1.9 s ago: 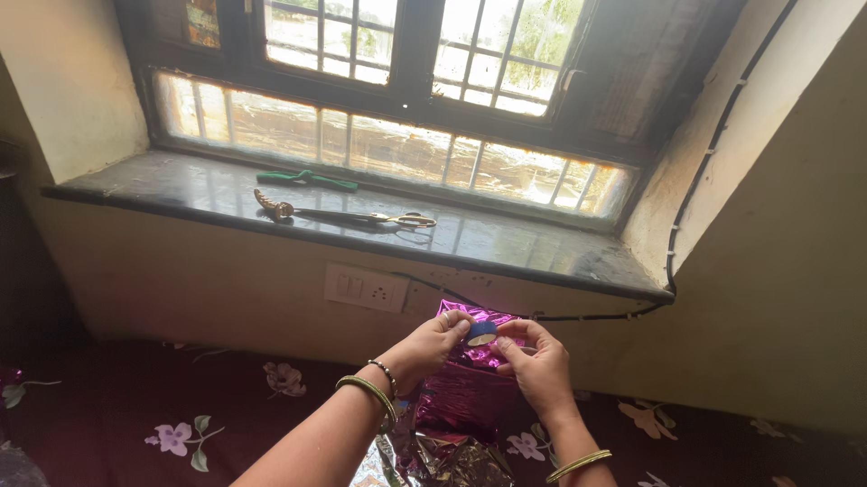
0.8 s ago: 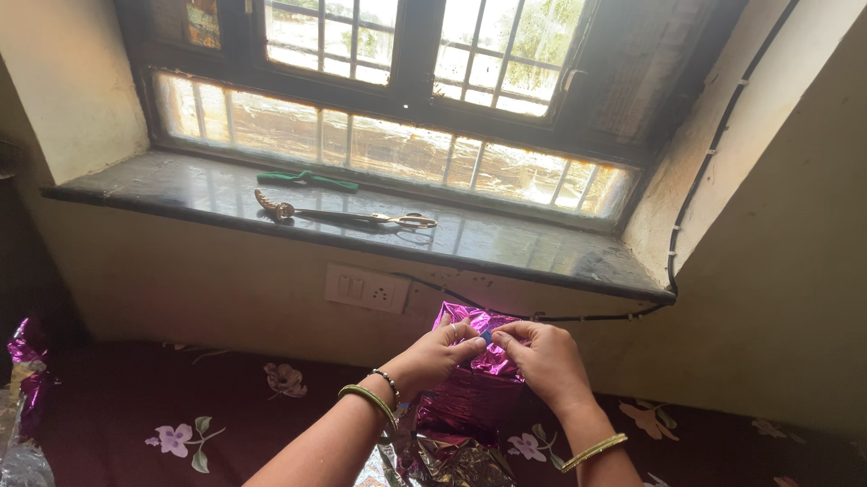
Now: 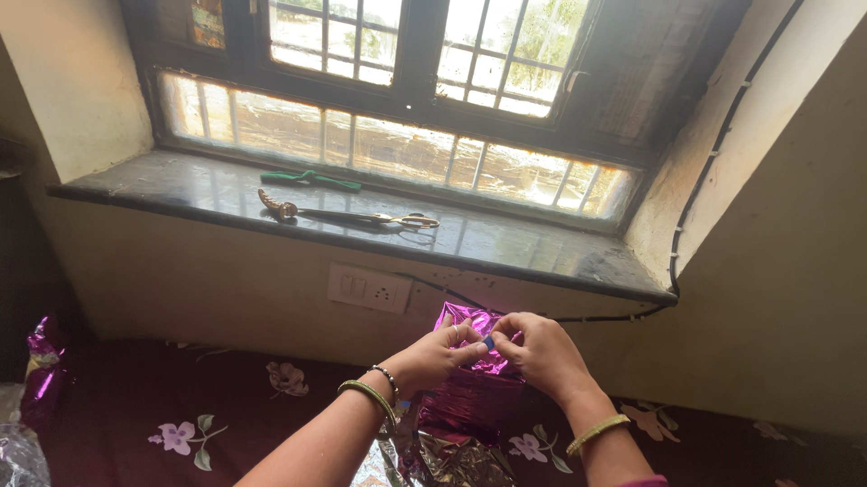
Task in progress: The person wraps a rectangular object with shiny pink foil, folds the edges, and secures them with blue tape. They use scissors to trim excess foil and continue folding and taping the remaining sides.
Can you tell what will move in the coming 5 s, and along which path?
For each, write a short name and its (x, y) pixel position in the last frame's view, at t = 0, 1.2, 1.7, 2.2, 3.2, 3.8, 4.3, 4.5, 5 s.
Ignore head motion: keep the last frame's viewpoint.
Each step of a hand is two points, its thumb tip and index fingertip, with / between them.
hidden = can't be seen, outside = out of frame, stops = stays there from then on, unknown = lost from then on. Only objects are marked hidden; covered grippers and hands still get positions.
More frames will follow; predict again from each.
left hand: (488, 348)/(487, 353) (484, 356)/(485, 355) (484, 365)/(484, 363) (485, 354)/(486, 355) (478, 334)/(483, 348) (477, 337)/(483, 335) (471, 334)/(477, 330) (469, 334)/(478, 334) (481, 344)/(485, 352)

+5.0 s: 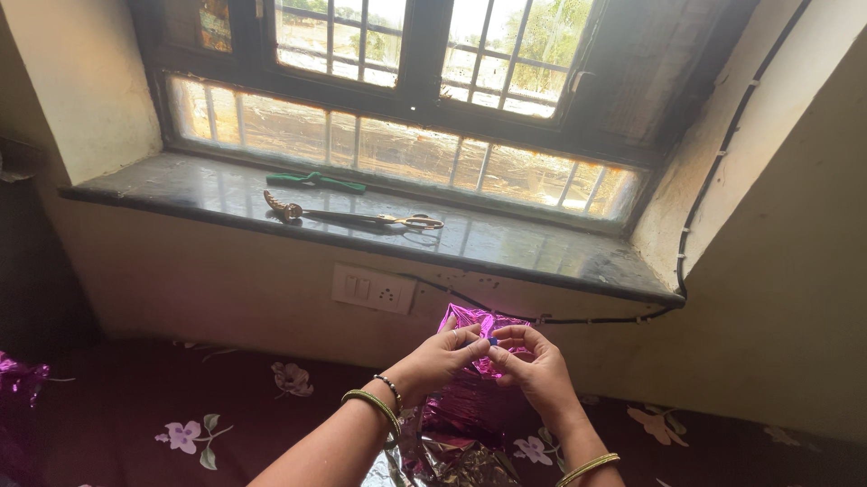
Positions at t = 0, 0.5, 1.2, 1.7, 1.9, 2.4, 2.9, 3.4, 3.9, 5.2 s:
blue tape roll: (489, 342) (490, 348) (488, 347) (486, 345) (486, 343) (483, 335) (479, 333) (478, 334) (474, 352) (464, 345)
left hand: (485, 345)/(489, 353) (484, 348)/(488, 344) (480, 345)/(480, 355) (479, 342)/(486, 343) (479, 340)/(487, 343) (470, 331)/(479, 347) (468, 324)/(482, 335) (465, 320)/(481, 327) (465, 340)/(460, 349) (447, 328)/(461, 344)
right hand: (492, 351)/(495, 336) (505, 349)/(501, 350) (516, 344)/(509, 342) (521, 342)/(512, 341) (521, 342)/(514, 340) (508, 354)/(496, 339) (492, 369)/(497, 334) (489, 392)/(499, 334) (494, 379)/(489, 368) (486, 374)/(485, 362)

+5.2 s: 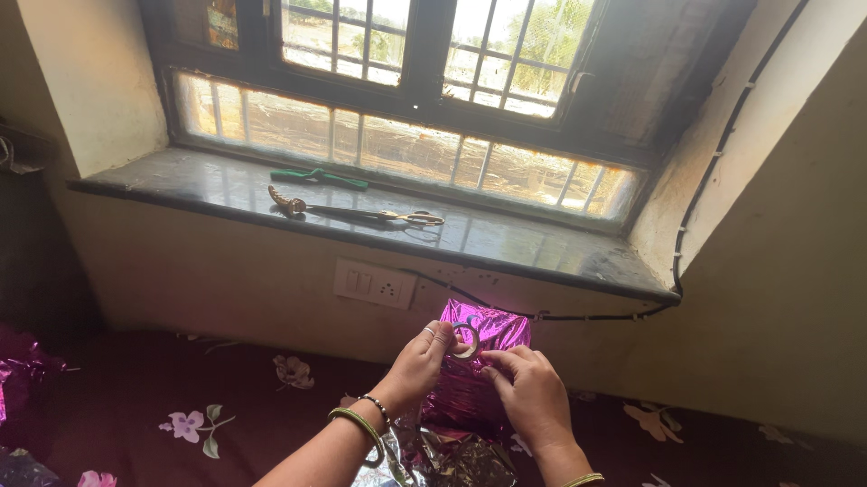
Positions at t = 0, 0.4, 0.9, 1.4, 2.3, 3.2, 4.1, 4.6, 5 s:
blue tape roll: (463, 341) (474, 347) (476, 369) (475, 379) (467, 378) (475, 395) (474, 387) (473, 385) (474, 380)
left hand: (447, 323)/(460, 339) (465, 335)/(471, 338) (469, 366)/(478, 360) (471, 374)/(474, 364) (460, 382)/(460, 380) (470, 399)/(458, 388) (470, 396)/(468, 376) (470, 395)/(470, 374) (473, 383)/(476, 355)
right hand: (485, 369)/(484, 357) (488, 367)/(491, 363) (491, 371)/(500, 363) (491, 377)/(492, 366) (484, 375)/(484, 366) (489, 389)/(494, 374) (497, 380)/(485, 363) (497, 378)/(486, 359) (485, 367)/(494, 357)

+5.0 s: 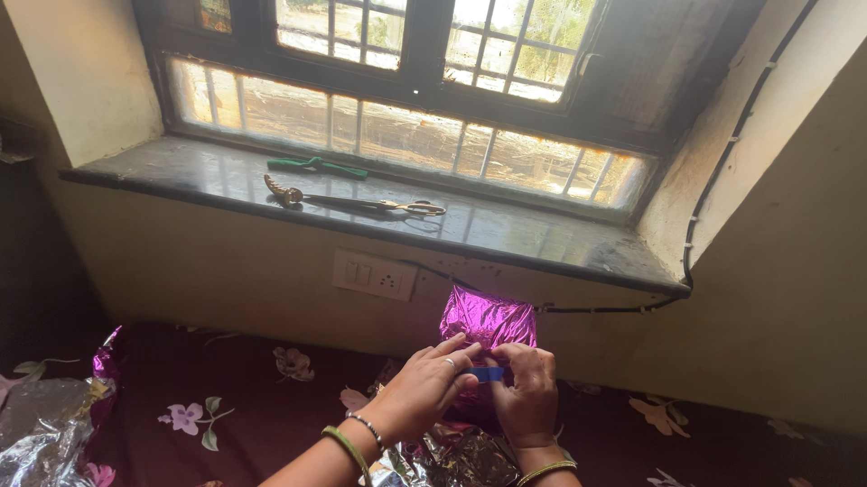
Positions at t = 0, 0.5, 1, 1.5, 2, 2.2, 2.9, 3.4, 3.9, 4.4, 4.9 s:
left hand: (475, 380)/(479, 350) (454, 355)/(468, 363) (480, 371)/(474, 362) (475, 373)/(474, 371) (467, 379)/(471, 375) (467, 374)/(468, 370) (466, 372)/(476, 365) (469, 366)/(471, 363) (472, 360)/(482, 338) (472, 356)/(479, 332) (471, 352)/(474, 330)

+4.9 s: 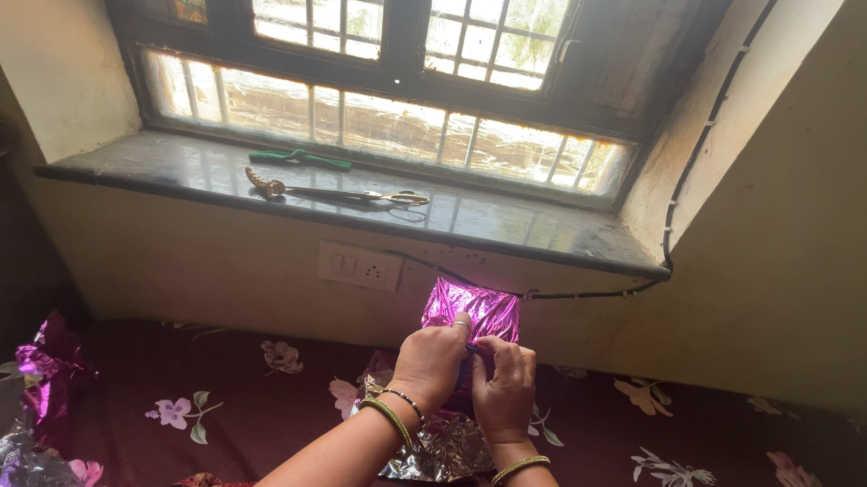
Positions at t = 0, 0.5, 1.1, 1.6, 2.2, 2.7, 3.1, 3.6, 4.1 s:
left hand: (456, 343)/(458, 321) (455, 345)/(455, 315) (460, 353)/(445, 330) (469, 378)/(452, 382) (472, 366)/(453, 373) (462, 393)/(457, 388) (457, 387)/(454, 380) (452, 377)/(449, 368) (435, 327)/(433, 319)
right hand: (473, 355)/(481, 342) (476, 360)/(482, 341) (471, 348)/(486, 338) (469, 350)/(485, 339) (471, 353)/(483, 336) (468, 354)/(482, 335) (467, 352)/(481, 331) (477, 354)/(477, 327) (448, 322)/(443, 308)

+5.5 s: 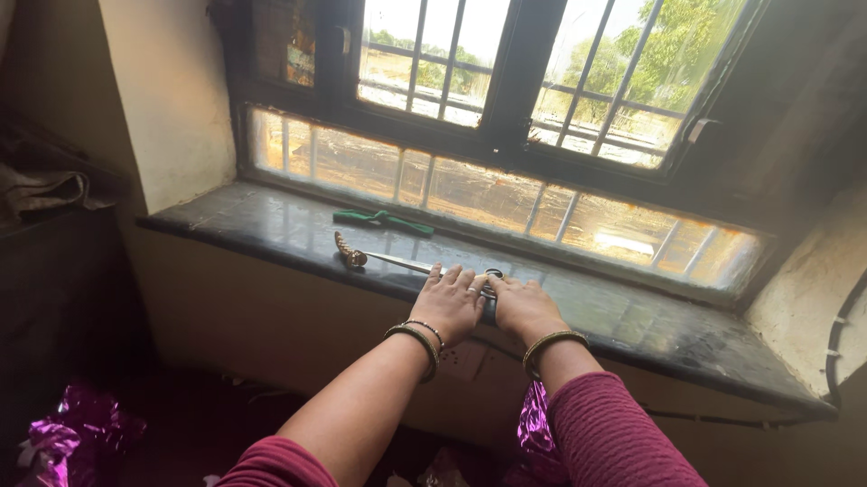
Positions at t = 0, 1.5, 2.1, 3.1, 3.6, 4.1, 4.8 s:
brass-handled scissors: (443, 273) (489, 362) outside outside outside outside outside
left hand: (483, 300)/(481, 273) (504, 386)/(517, 371) outside outside outside outside outside
right hand: (508, 302)/(492, 275) (494, 417)/(551, 359) outside outside outside outside outside

